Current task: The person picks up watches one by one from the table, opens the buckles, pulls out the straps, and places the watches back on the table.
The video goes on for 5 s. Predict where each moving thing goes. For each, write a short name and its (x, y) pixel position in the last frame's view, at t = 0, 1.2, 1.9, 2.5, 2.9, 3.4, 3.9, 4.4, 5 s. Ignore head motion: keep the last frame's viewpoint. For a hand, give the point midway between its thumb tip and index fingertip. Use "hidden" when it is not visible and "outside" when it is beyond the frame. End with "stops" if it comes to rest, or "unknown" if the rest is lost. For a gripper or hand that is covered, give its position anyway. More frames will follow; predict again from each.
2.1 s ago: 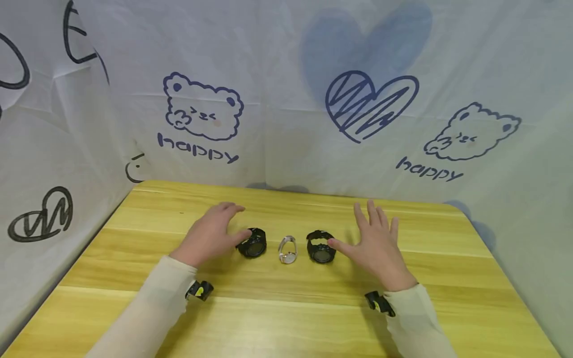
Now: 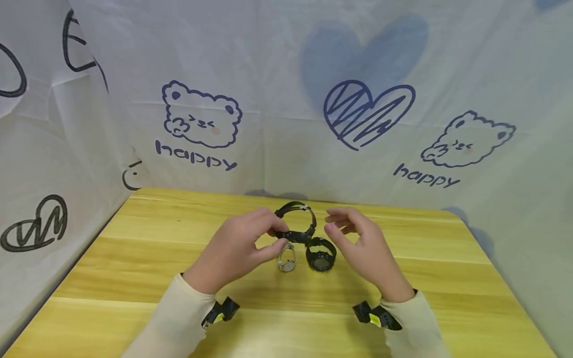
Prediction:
black sports watch: (295, 225) (302, 245) (297, 259) (296, 256) (295, 256) (297, 258) (300, 257) (300, 254) (301, 250)
left hand: (284, 235) (292, 238) (296, 254) (295, 251) (294, 251) (296, 251) (298, 253) (296, 248) (295, 244)
right hand: (322, 217) (309, 236) (295, 251) (296, 251) (296, 253) (298, 252) (301, 252) (299, 248) (304, 239)

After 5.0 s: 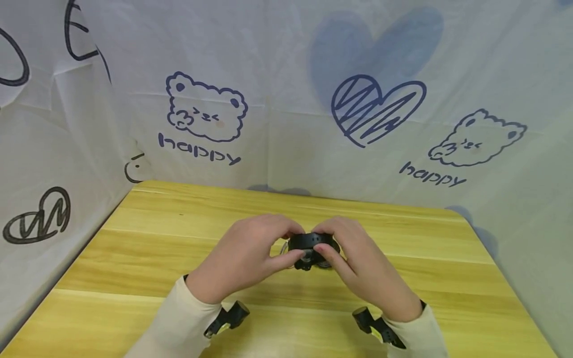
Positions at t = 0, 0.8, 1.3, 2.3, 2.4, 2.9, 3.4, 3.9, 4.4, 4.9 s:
left hand: (301, 242) (303, 235) (303, 233) (305, 237) (305, 237) (302, 236) (299, 234) (301, 235) (297, 231) (296, 237)

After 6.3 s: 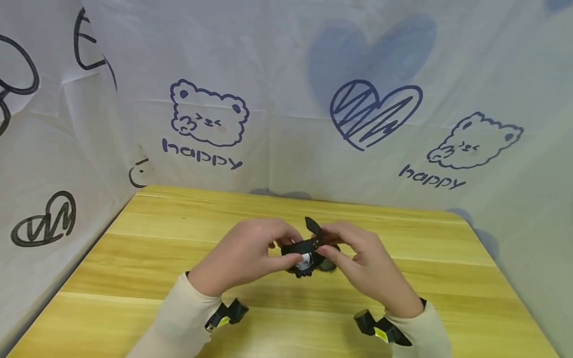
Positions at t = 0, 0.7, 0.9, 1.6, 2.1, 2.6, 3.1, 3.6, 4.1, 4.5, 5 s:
left hand: (299, 248) (311, 236) (312, 239) (306, 242) (306, 242) (303, 241) (303, 232) (307, 238) (312, 235) (311, 231) (312, 230)
right hand: (313, 238) (312, 237) (310, 237) (307, 240) (307, 241) (308, 239) (314, 232) (314, 230) (318, 229) (321, 235) (321, 228)

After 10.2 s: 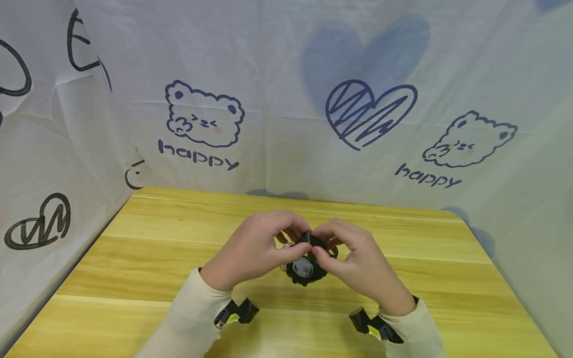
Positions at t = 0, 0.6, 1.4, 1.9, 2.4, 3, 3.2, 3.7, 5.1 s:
black sports watch: (304, 263) (304, 261) (299, 258) (299, 258) (297, 257) (289, 251) (286, 254) (259, 256) (254, 259)
left hand: (307, 238) (308, 237) (300, 225) (299, 225) (299, 225) (294, 221) (290, 224) (252, 219) (271, 219)
right hand: (307, 241) (308, 241) (313, 232) (315, 234) (314, 233) (308, 237) (303, 234) (267, 226) (312, 239)

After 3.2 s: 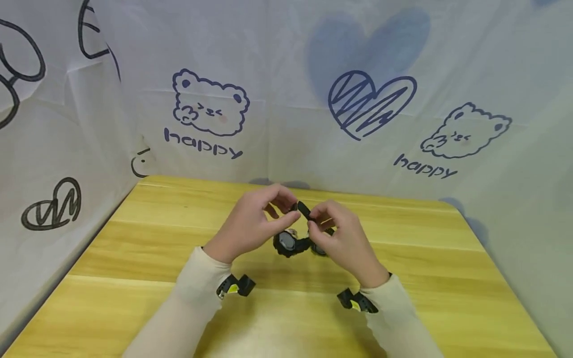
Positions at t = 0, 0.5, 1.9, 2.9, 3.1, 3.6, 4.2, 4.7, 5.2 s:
black sports watch: (290, 238) (262, 242) stops
left hand: (294, 209) (256, 207) (275, 205) (279, 216) (280, 218) (281, 223) (285, 237) (286, 239) (288, 242)
right hand: (306, 219) (270, 214) (314, 225) (314, 233) (314, 231) (311, 233) (295, 241) (295, 245) (294, 249)

